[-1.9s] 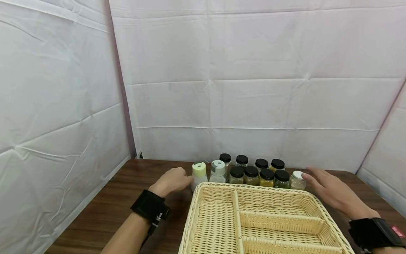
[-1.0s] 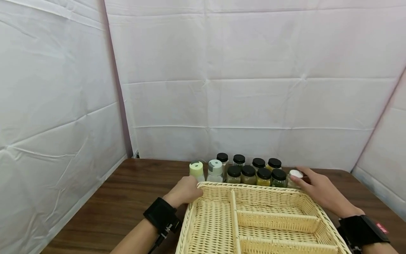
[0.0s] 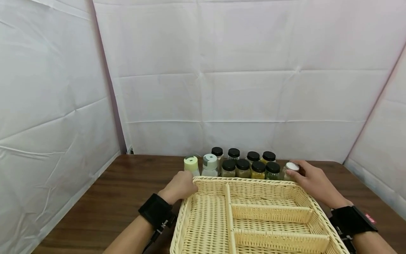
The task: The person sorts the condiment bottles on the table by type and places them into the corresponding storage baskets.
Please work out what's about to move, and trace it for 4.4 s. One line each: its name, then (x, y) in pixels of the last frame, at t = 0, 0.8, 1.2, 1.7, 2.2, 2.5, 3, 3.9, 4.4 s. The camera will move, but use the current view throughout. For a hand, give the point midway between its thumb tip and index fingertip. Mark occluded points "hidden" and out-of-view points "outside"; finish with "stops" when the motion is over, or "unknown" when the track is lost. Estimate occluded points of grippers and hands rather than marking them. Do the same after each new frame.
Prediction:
white-capped jar of beige powder: (291, 173) (297, 167) (303, 161) (298, 163) (294, 168) (294, 171) (293, 178) (294, 187) (295, 188)
right hand: (288, 165) (298, 156) (304, 148) (297, 149) (291, 154) (289, 158) (287, 163) (286, 175) (287, 177)

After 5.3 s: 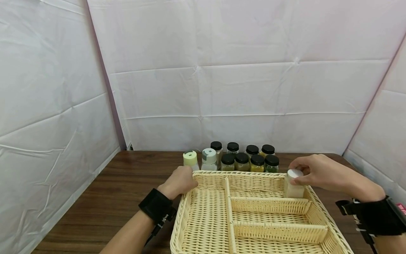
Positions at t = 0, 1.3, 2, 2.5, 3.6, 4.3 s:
right hand: (286, 175) (287, 177) (288, 179) (286, 178) (280, 167) (273, 156)

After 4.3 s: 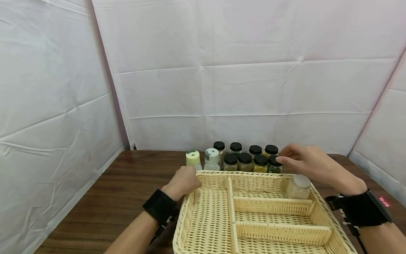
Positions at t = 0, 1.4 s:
right hand: (277, 156) (271, 149)

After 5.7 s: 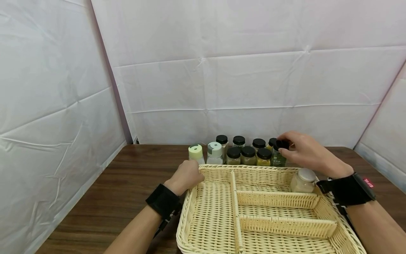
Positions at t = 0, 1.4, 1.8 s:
right hand: (278, 144) (285, 137) (281, 139)

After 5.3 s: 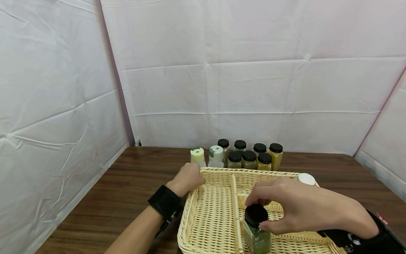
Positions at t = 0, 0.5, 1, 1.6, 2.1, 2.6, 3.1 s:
right hand: (254, 215) (252, 222) (251, 224) (252, 223) (252, 221) (250, 203) (253, 180)

